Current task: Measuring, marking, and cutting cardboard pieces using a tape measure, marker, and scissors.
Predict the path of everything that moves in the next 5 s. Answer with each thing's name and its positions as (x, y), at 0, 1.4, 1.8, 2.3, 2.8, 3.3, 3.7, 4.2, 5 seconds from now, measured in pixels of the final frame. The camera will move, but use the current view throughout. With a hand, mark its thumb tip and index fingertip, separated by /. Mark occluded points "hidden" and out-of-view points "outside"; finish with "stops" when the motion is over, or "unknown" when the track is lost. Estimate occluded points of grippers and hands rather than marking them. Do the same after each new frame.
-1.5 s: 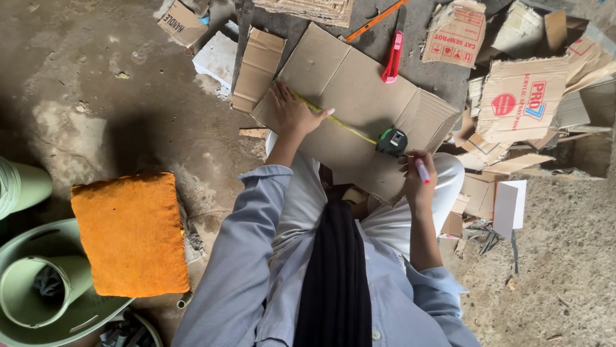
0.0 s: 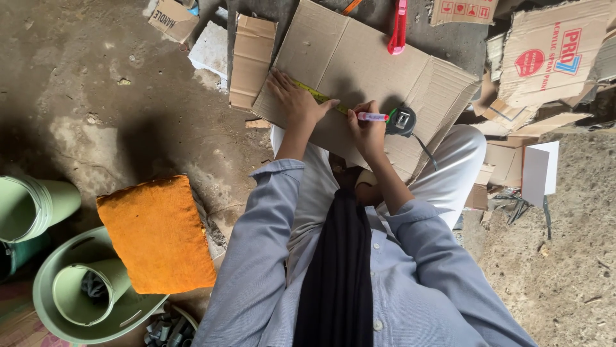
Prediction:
green and black tape measure: (401, 120) (413, 103) (418, 100) (418, 106) (418, 106) (408, 102) (411, 103) (425, 77) (428, 77)
red and white marker: (372, 117) (425, 114) (431, 110) (386, 89) (394, 76) (428, 106) (416, 121) (427, 98) (432, 95)
left hand: (340, 103)/(286, 75) (328, 70)/(298, 46) (330, 70)/(298, 47) (350, 73)/(301, 48) (352, 70)/(298, 42) (349, 71)/(302, 47) (338, 64)/(297, 48) (332, 55)/(305, 28) (344, 47)/(313, 26)
right hand: (350, 111)/(357, 112) (407, 108)/(426, 102) (413, 104)/(433, 97) (367, 78)/(371, 73) (370, 74)/(379, 81) (415, 85)/(417, 79) (403, 111)/(412, 92) (419, 83)/(427, 68) (419, 67)/(423, 58)

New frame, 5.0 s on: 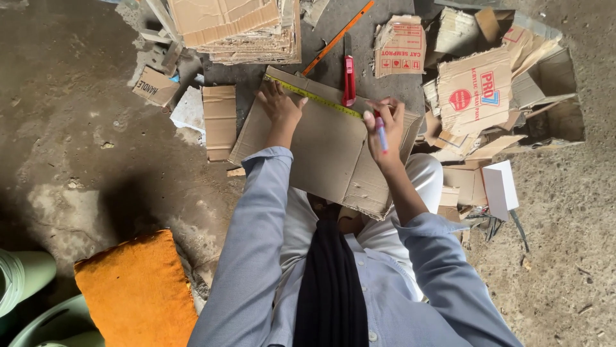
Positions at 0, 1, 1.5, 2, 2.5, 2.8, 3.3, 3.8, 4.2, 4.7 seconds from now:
large creased cardboard sheet: (325, 142) (325, 142) (325, 142) (324, 143) (325, 137) (326, 138) (342, 136) (361, 124) stops
green and black tape measure: (377, 118) (382, 118) (380, 121) (394, 120) (447, 172) (443, 123) (440, 79) (416, 86) (397, 95) (397, 95)
red and white marker: (381, 132) (361, 99) (374, 123) (410, 138) (463, 192) (454, 134) (445, 92) (427, 94) (456, 202) (468, 211)
orange hacksaw blade: (338, 38) (338, 38) (338, 38) (338, 38) (338, 38) (338, 38) (338, 38) (338, 38) (338, 38) outside
left hand: (305, 99)/(278, 85) (310, 100)/(277, 82) (308, 101)/(278, 82) (277, 117)/(254, 99) (237, 159)/(230, 164) (234, 156)/(235, 163) (259, 177)/(261, 179) (299, 121)/(294, 119) (308, 51)/(309, 50) (311, 56)/(301, 51)
right hand: (366, 111)/(368, 104) (337, 101)/(344, 104) (361, 109)/(363, 102) (388, 129)/(407, 112) (441, 171)/(468, 168) (435, 119)/(461, 113) (430, 80)/(457, 72) (408, 86)/(433, 74) (458, 186)/(462, 184) (465, 198)/(472, 194)

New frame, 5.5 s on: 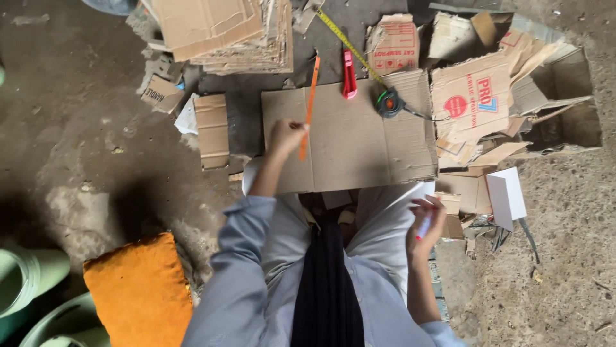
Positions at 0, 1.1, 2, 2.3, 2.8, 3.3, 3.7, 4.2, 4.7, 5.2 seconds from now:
red and white marker: (424, 225) (356, 208) (360, 209) (359, 210) (358, 209) (360, 208) (377, 192) (354, 84) (350, 92) (359, 143)
orange hacksaw blade: (310, 106) (341, 142) (344, 142) (344, 142) (344, 142) (342, 141) (338, 140) (334, 139) (333, 139) (340, 141)
left hand: (308, 129)/(303, 132) (341, 138)/(341, 117) (341, 137)/(340, 115) (341, 136)/(340, 115) (345, 139)/(340, 116) (347, 151)/(340, 116) (346, 152)/(337, 116) (347, 164)/(336, 114) (348, 165)/(337, 113) (345, 167)/(341, 117)
right hand: (424, 206)/(427, 197) (341, 195)/(338, 200) (345, 195)/(340, 200) (343, 196)/(339, 201) (343, 196)/(337, 201) (342, 197)/(338, 201) (356, 184)/(358, 188) (341, 83)/(348, 81) (340, 92)/(345, 89) (349, 147)/(352, 139)

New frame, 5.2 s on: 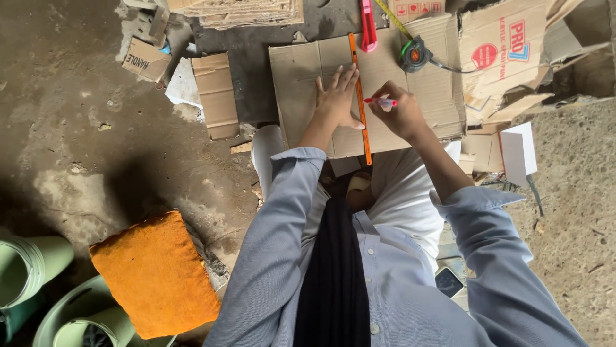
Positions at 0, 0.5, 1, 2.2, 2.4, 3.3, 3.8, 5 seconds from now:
red and white marker: (381, 101) (404, 134) (388, 171) (408, 131) (403, 126) (395, 122) (395, 121) (372, 126)
orange hacksaw blade: (361, 99) (360, 102) (354, 98) (331, 137) (332, 134) (332, 129) (333, 129) (327, 131)
left hand: (363, 129)/(357, 73) (363, 131)/(356, 75) (298, 124)/(291, 107) (322, 170)/(311, 143) (321, 167)/(310, 143) (314, 161)/(308, 138) (305, 155)/(309, 138) (301, 154)/(309, 138)
right hand: (370, 106)/(373, 97) (386, 129)/(392, 125) (371, 158)/(367, 161) (403, 129)/(394, 129) (406, 127)/(399, 126) (398, 120)/(401, 118) (397, 117)/(402, 117) (379, 123)/(374, 119)

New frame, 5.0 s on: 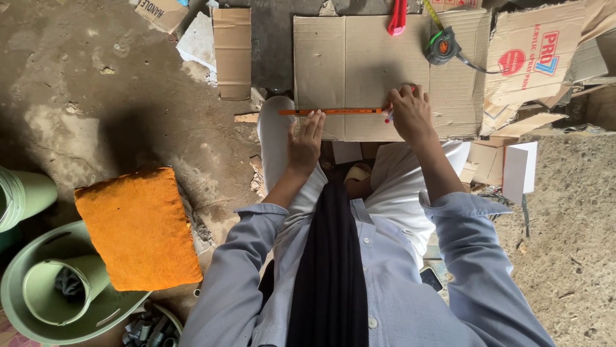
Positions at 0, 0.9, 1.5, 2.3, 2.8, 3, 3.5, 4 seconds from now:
red and white marker: (389, 114) (313, 98) (374, 99) (406, 99) (421, 100) (419, 65) (396, 29) outside
orange hacksaw blade: (344, 111) (349, 111) (342, 110) (346, 110) (351, 110) (350, 109) (350, 109) (359, 105)
red utility knife: (398, 15) (398, 15) (398, 15) (398, 15) (398, 15) (398, 15) (398, 15) (406, 1)
left hand: (312, 130)/(324, 115) (314, 130)/(324, 116) (315, 130)/(324, 116) (314, 130)/(326, 116) (331, 143)/(345, 116) (382, 100)/(374, 67) (348, 58)/(380, 48) (345, 111)/(345, 105)
right hand: (396, 112)/(392, 108) (308, 106)/(309, 96) (368, 110)/(370, 101) (397, 101)/(402, 96) (410, 103)/(408, 91) (408, 80)/(416, 45) (384, 49)/(382, 58) (397, 22)/(405, 24)

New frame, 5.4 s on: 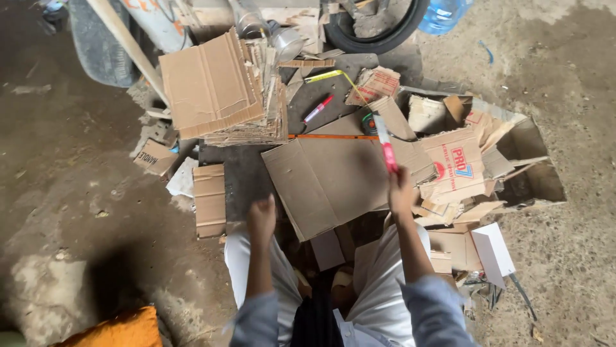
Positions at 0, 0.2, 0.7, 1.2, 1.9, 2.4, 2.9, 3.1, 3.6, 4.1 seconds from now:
large creased cardboard sheet: (348, 173) (350, 174) (354, 169) (360, 209) (364, 148) (358, 159) (359, 184) (359, 168) (354, 171) (354, 171)
red utility knife: (388, 154) (423, 189) (448, 131) (475, 185) (402, 192) (392, 199) (375, 198) (377, 198) (371, 210) (368, 214)
left hand: (273, 199)/(268, 206) (295, 226)/(299, 241) (268, 200)/(272, 208) (249, 242)/(257, 257) (275, 201)/(274, 199) (268, 194)/(271, 193) (325, 174)/(335, 156) (350, 154)/(349, 150) (346, 149)/(340, 151) (348, 149)/(342, 150)
right hand: (395, 171)/(394, 166) (408, 192)/(414, 201) (427, 139)/(427, 144) (448, 188)/(451, 191) (391, 199)/(389, 188) (389, 210)/(400, 199) (376, 209)/(379, 196) (376, 211)/(379, 197) (373, 218)/(377, 201) (373, 220)/(373, 204)

